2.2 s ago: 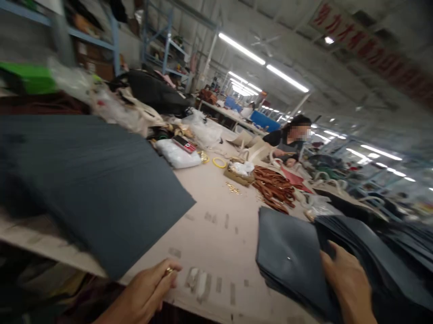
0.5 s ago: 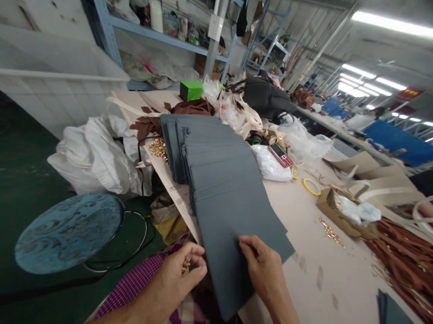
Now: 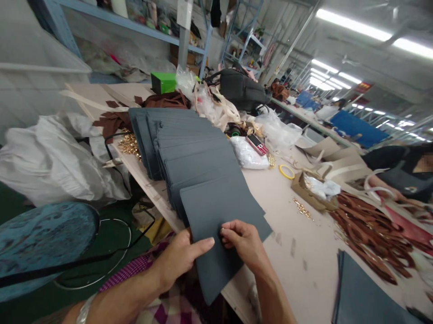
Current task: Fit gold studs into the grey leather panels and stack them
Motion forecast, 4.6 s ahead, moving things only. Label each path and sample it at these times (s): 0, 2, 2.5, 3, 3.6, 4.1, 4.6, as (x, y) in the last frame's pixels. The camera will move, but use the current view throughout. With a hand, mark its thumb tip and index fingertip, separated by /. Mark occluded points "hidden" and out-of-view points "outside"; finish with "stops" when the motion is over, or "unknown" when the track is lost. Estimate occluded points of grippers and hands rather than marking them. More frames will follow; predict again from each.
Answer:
grey leather panel: (216, 229) (255, 241) (252, 247) (250, 246) (250, 252) (263, 247) outside
gold stud: hidden hidden (233, 237) hidden hidden (238, 240) outside
left hand: (216, 239)/(217, 230) (207, 264)/(236, 243) (220, 269)/(237, 247) (225, 271)/(235, 253) (217, 258)/(235, 251) unknown
right hand: (221, 229)/(221, 231) (299, 209)/(302, 216) (263, 229)/(261, 233) (239, 236)/(236, 242) (234, 237)/(239, 238) (273, 255)/(289, 235) outside

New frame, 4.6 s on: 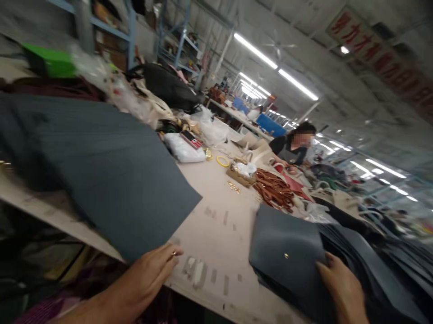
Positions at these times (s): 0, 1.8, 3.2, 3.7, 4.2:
grey leather panel: (287, 252) (264, 229) stops
grey leather panel: (139, 202) (120, 230) (169, 210) (178, 216) (186, 221)
left hand: (169, 260)/(183, 258) (116, 236)/(116, 256) unknown
right hand: (316, 258)/(318, 252) (136, 229)/(139, 231) (149, 222)/(160, 221) (238, 195)/(237, 193) (238, 190)/(237, 192)

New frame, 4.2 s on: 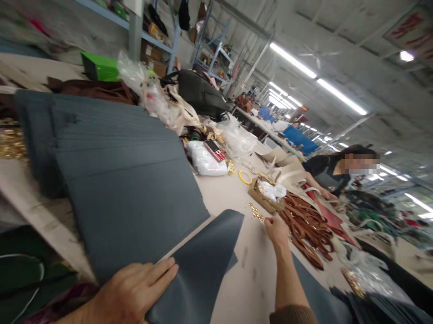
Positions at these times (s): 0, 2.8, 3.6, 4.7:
grey leather panel: (200, 270) outside (308, 303) (308, 303)
grey leather panel: (139, 216) (139, 216) (139, 216) (135, 226)
handful of gold studs: hidden outside hidden (68, 301)
left hand: (134, 311)/(176, 272) outside (129, 315)/(154, 309) (89, 289)/(109, 274)
right hand: (265, 220)/(263, 222) outside (131, 316)/(112, 308) (142, 236)/(138, 236)

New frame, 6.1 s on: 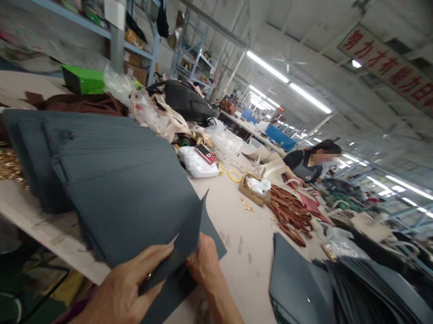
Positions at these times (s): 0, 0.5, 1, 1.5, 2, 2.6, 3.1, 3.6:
grey leather panel: (183, 257) (189, 260) (195, 264) (201, 268) (198, 266) (195, 271) (207, 265) (312, 293)
gold stud: hidden hidden hidden (185, 256) (184, 256) (183, 255) (188, 255) (309, 304)
right hand: (175, 248)/(179, 248) (253, 218)/(251, 214) (255, 214)/(253, 215) (201, 245)/(199, 250) (189, 257)/(183, 266) (186, 258)/(186, 259) (221, 250)/(230, 229) (344, 289)/(345, 285)

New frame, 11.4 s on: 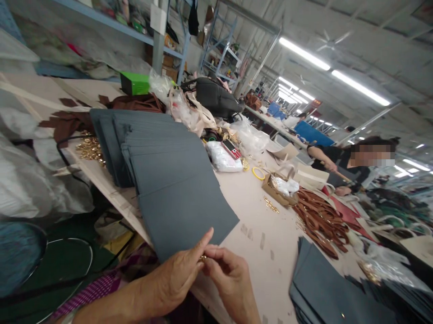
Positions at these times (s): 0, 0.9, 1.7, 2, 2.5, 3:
grey leather panel: (189, 214) (189, 214) (189, 214) (185, 236) (184, 247) (183, 246)
handful of gold studs: (203, 258) hidden (164, 235) hidden hidden hidden
left hand: (201, 264)/(211, 233) (182, 254)/(193, 219) (170, 233)/(179, 222) (149, 258)/(146, 261) (176, 245)/(173, 260) (176, 242)/(165, 268)
right hand: (206, 261)/(199, 258) (188, 245)/(182, 240) (191, 228)/(186, 228) (198, 237)/(191, 240) (191, 236)/(193, 238) (186, 244)/(187, 246)

